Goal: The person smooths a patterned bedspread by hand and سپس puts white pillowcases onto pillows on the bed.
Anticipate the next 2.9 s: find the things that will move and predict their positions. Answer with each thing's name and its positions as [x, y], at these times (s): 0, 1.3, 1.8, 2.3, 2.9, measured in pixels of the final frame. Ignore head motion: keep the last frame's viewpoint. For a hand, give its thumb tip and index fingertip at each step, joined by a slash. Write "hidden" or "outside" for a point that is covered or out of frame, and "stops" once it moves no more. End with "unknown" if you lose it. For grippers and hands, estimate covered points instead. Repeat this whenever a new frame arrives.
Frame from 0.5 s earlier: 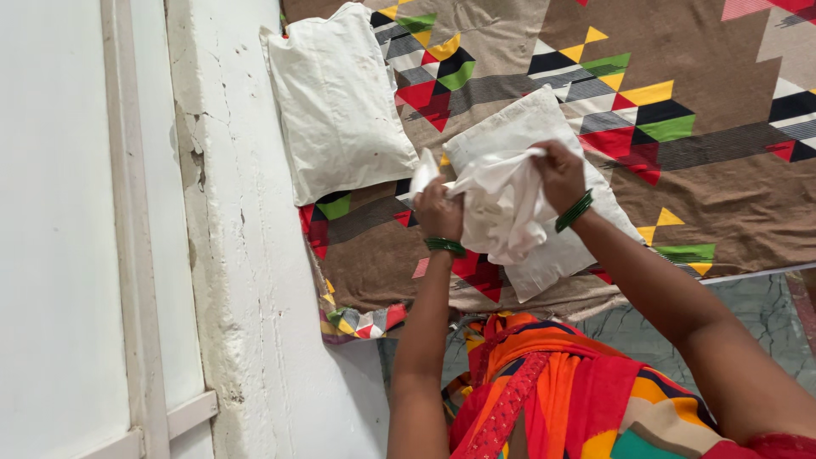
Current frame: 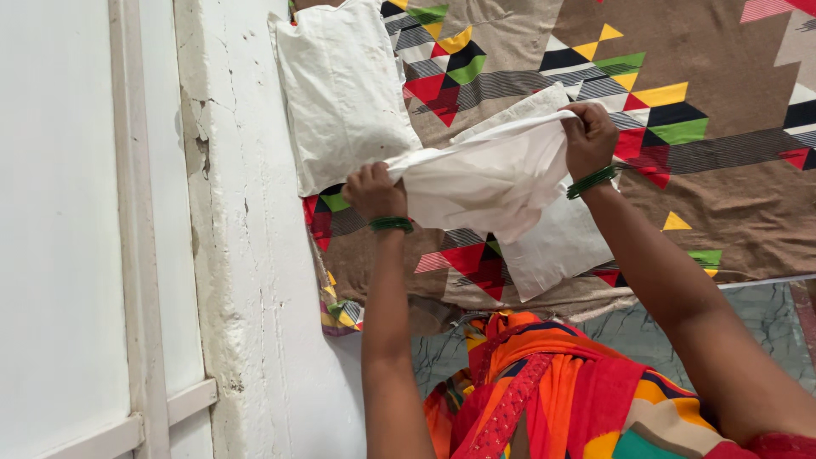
white pillowcase: [487, 176] [425, 177] [427, 186] [357, 105] [420, 208]
left hand: [394, 175]/[384, 166] [362, 183]/[349, 183] [354, 150]/[346, 136] [268, 143]/[253, 126] [384, 286]/[385, 279]
right hand: [566, 114]/[566, 113] [525, 150]/[524, 152] [492, 154]/[499, 147] [464, 121]/[446, 101] [500, 253]/[491, 250]

